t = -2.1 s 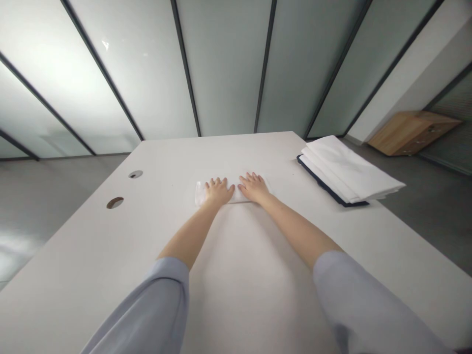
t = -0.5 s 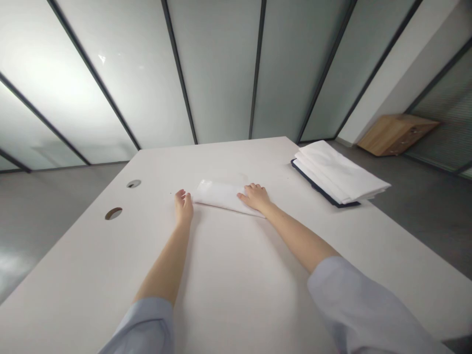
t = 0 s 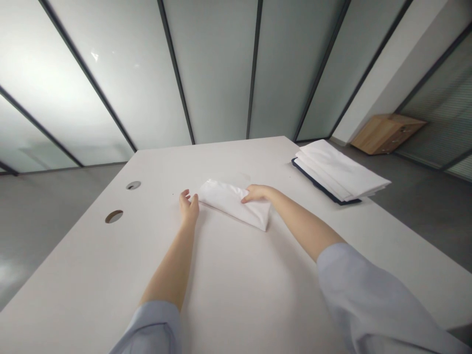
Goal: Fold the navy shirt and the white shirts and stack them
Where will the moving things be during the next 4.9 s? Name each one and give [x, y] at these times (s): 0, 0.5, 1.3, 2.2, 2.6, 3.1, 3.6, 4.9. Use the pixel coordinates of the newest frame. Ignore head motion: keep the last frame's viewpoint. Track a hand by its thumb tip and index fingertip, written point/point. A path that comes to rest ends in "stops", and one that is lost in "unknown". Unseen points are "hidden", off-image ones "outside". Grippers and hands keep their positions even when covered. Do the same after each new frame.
folded white shirt: [233, 204] [254, 202] [293, 192] [325, 175] [341, 166] stops
left hand: [194, 195]/[189, 191] [196, 195]/[191, 190] [197, 196]/[194, 192] [195, 198]/[192, 194] [198, 198]/[195, 193] [214, 202]/[206, 197] [222, 204]/[209, 192] unknown
right hand: [242, 203]/[243, 201] [265, 202]/[259, 198] [296, 187]/[299, 185] unknown

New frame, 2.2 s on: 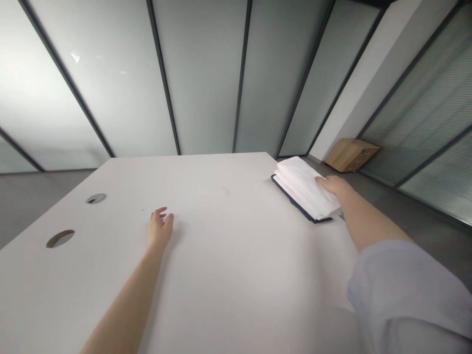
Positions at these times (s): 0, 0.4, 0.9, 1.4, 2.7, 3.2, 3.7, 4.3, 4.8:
folded white shirt: [300, 193] [315, 185] stops
left hand: [170, 214]/[168, 209] [174, 214]/[171, 209] [191, 218]/[184, 212] [200, 220]/[188, 207] unknown

